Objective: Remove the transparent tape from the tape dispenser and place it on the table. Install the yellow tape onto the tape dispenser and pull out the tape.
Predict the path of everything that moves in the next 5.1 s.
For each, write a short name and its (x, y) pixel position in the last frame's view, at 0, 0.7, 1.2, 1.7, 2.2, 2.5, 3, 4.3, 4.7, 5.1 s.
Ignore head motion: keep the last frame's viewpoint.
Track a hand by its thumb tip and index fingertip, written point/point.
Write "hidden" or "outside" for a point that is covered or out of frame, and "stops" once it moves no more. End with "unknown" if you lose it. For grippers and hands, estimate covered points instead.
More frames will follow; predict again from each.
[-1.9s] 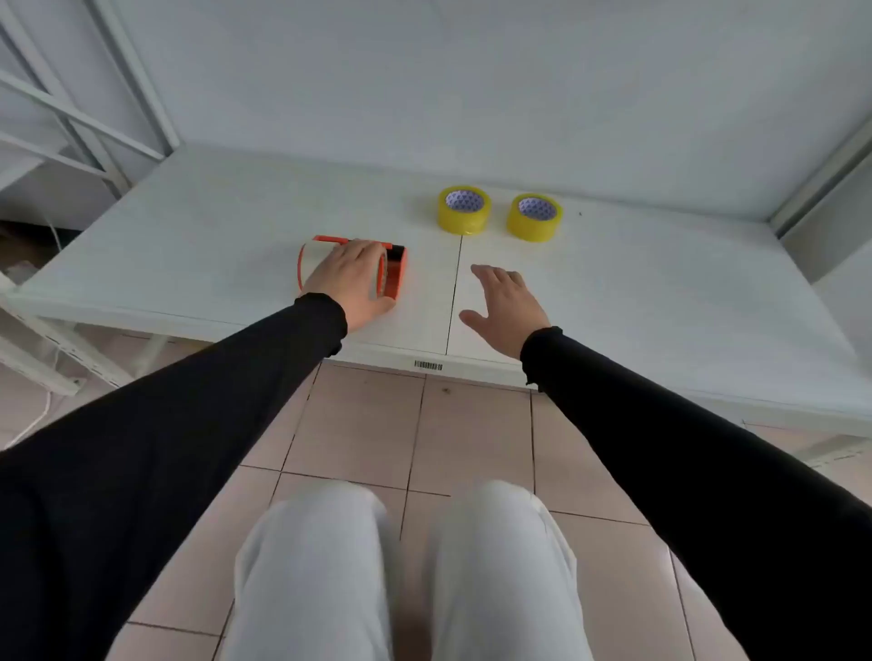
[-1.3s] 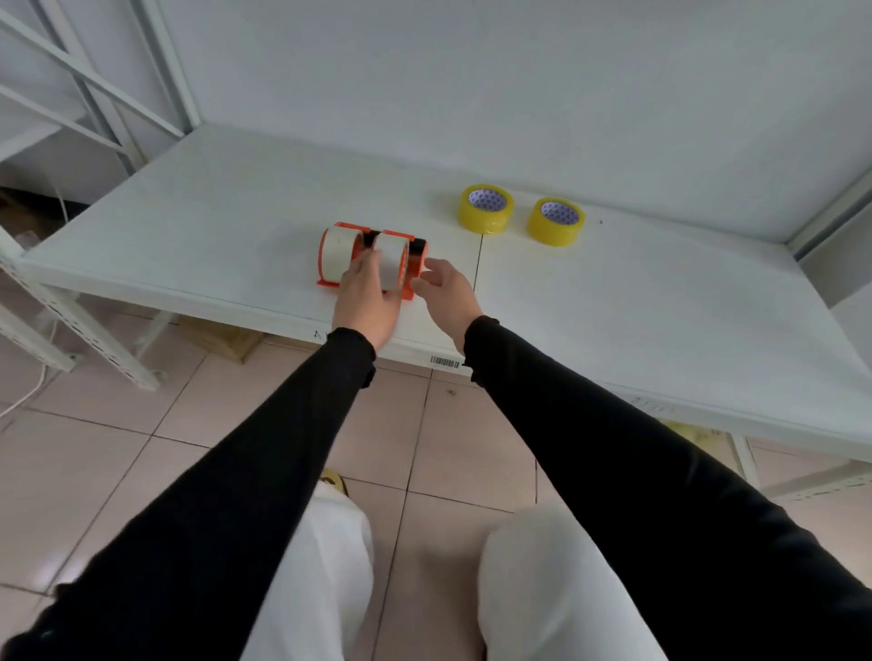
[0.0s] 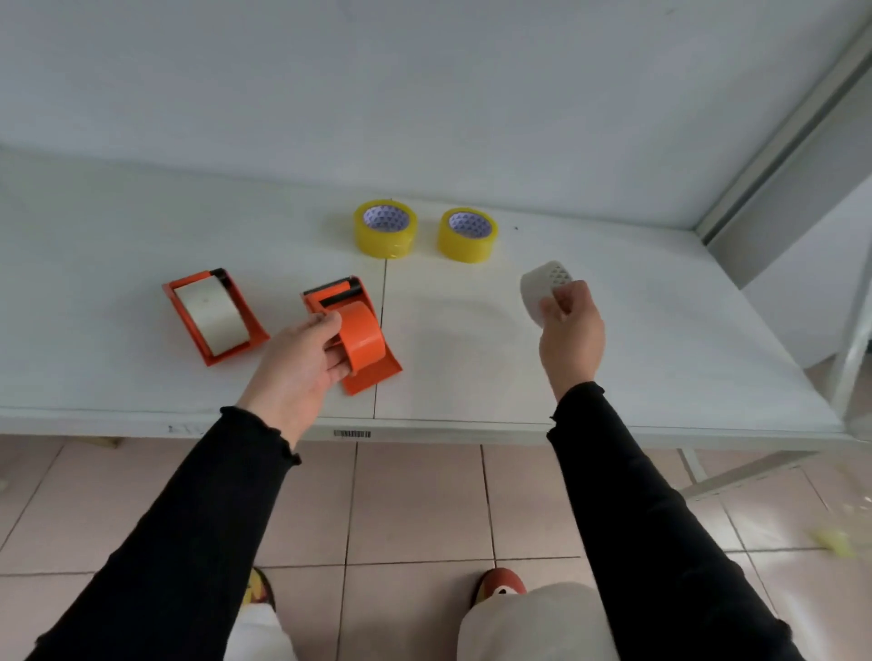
orange tape dispenser: (354, 334) (291, 339) (294, 338) (302, 313) (339, 282) (368, 271) (385, 285) (453, 363) (448, 344) (348, 242)
transparent tape roll: (546, 292) (605, 316) stops
yellow tape roll: (386, 228) (386, 228) (381, 231) (402, 246) (379, 302) (352, 317) (398, 339) (414, 398) (406, 381) (342, 287)
left hand: (340, 316)/(354, 310) (275, 315)/(286, 311) (275, 316)/(292, 313) (290, 289)/(309, 285) (341, 290)/(365, 283) (334, 275)/(369, 286) (413, 345)/(409, 309) (443, 392)/(435, 407) (415, 351)/(413, 381) (296, 248)/(325, 265)
right hand: (550, 304)/(551, 304) (445, 261)/(452, 240) (386, 242)/(380, 226) (424, 245)/(406, 245) (396, 314)/(382, 301) (361, 357)/(361, 324) (399, 282)/(392, 288) (588, 235)/(591, 240) (537, 293)/(540, 288) (384, 317)/(365, 297)

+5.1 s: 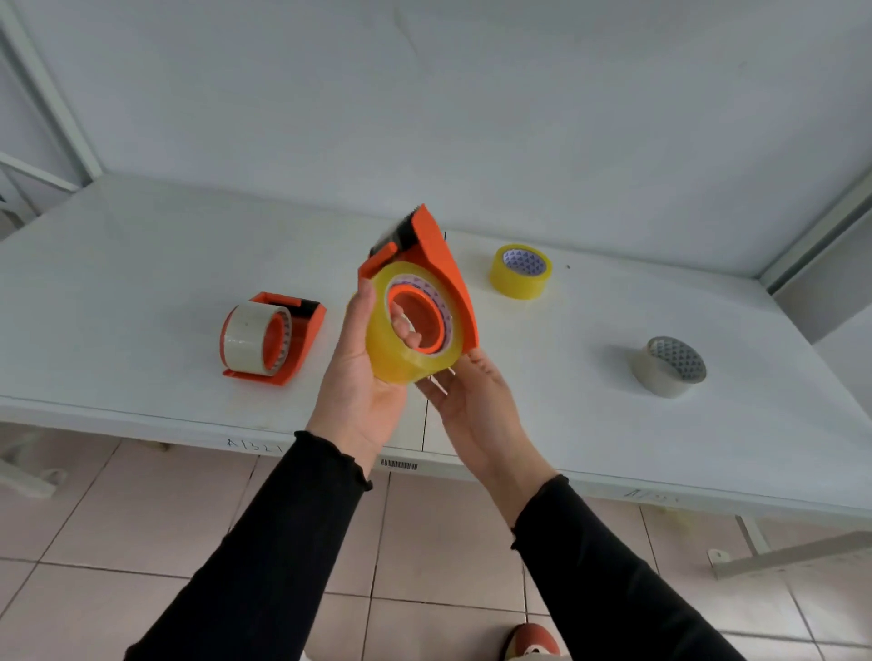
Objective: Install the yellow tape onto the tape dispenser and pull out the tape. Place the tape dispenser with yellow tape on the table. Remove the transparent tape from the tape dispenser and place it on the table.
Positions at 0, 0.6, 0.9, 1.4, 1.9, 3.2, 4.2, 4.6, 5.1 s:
orange tape dispenser: (425, 279) (443, 263) (419, 275) (401, 269) (402, 268) (405, 289) (435, 302) (432, 302) (462, 282)
yellow tape roll: (414, 322) (443, 312) (436, 293) (419, 279) (422, 277) (432, 295) (466, 312) (462, 313) (478, 305)
left hand: (376, 282)/(401, 300) (399, 303)/(431, 320) (444, 357)/(428, 346) (449, 396)/(427, 377) (452, 404)/(427, 386) (401, 382)/(377, 368) (407, 385)/(382, 365) (373, 361)/(365, 337) (248, 320)/(263, 327)
right hand: (444, 351)/(427, 329) (477, 318)/(481, 289) (458, 284)/(441, 245) (408, 265)/(411, 241) (433, 231)/(438, 244) (398, 279)/(422, 274) (427, 298)/(448, 290) (428, 297)/(444, 286) (275, 348)/(282, 360)

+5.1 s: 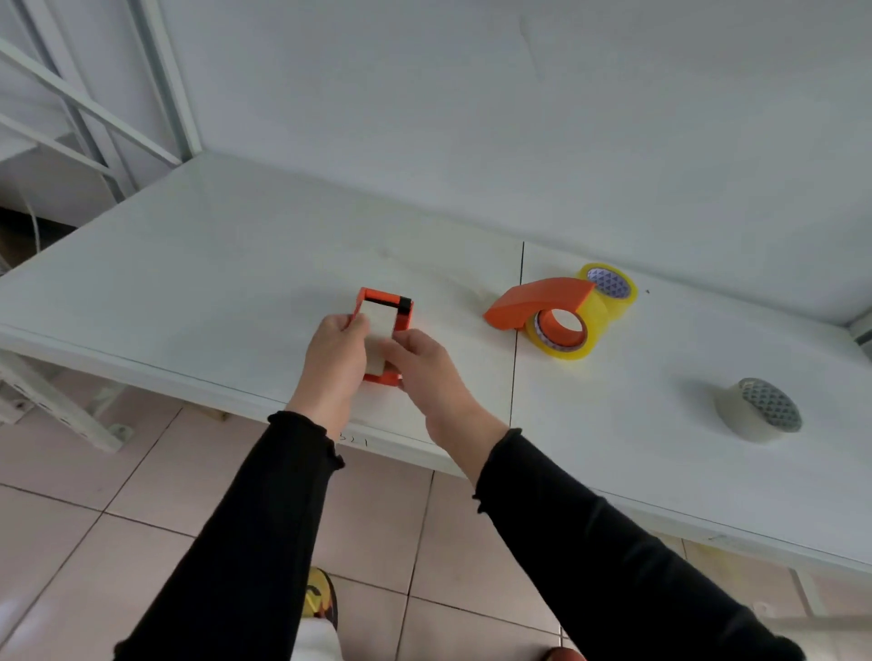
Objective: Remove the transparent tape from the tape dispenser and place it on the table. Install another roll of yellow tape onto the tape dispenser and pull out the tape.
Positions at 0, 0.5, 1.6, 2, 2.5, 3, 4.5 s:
orange tape dispenser: (383, 334) (498, 329) (507, 349) (507, 339) (509, 306) (538, 301) (635, 439)
transparent tape roll: (377, 338) (506, 363) (695, 379) stops
yellow tape roll: (606, 289) (606, 289) (603, 282) (632, 270) (547, 334) (539, 352) (591, 462)
left hand: (361, 314)/(368, 321) (488, 336)/(499, 343) (507, 336)/(520, 340) (507, 330)/(519, 332) (517, 315)/(535, 312) (551, 341)/(555, 323) (634, 453)/(620, 430)
right hand: (379, 344)/(379, 355) (516, 380)/(522, 396) (598, 304)/(592, 278) (650, 294)/(648, 294) (570, 347)/(564, 350) (564, 344)/(556, 310) (752, 340)/(740, 338)

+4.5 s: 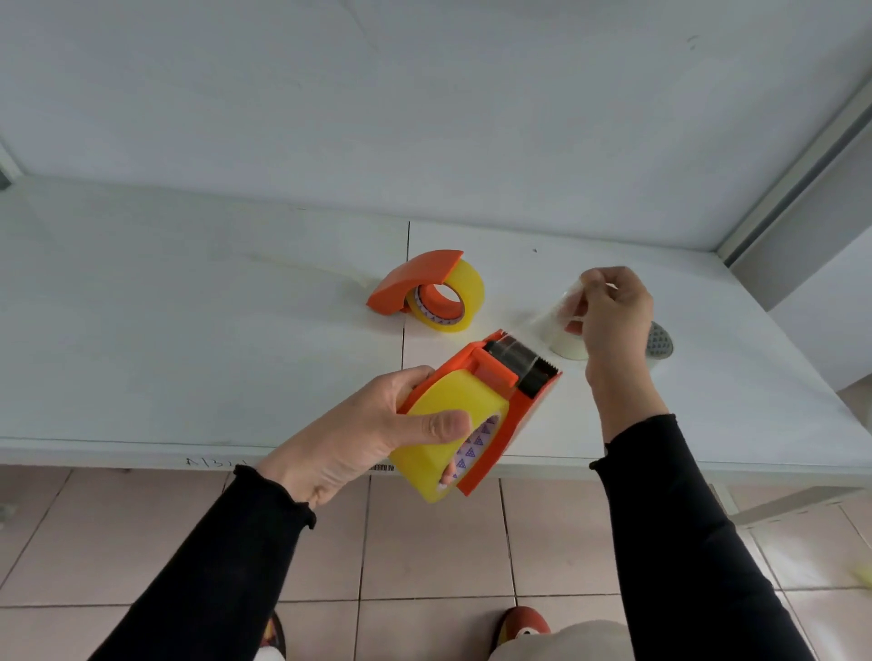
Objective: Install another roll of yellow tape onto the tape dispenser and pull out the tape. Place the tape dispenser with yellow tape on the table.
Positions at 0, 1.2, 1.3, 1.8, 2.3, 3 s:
orange tape dispenser: (488, 402) (336, 279) (299, 302) (262, 334) (280, 329) (313, 355)
yellow tape roll: (448, 435) (360, 309) (328, 324) (300, 343) (319, 340) (355, 356)
left hand: (465, 419)/(474, 396) (322, 370)/(307, 348) (319, 392)/(299, 374) (298, 401)/(275, 384) (297, 398)/(272, 386) (321, 404)/(294, 391)
right hand: (601, 282)/(589, 282) (379, 300)/(365, 244) (342, 306)/(306, 258) (226, 310)/(233, 298) (203, 333)/(214, 308) (282, 364)/(291, 347)

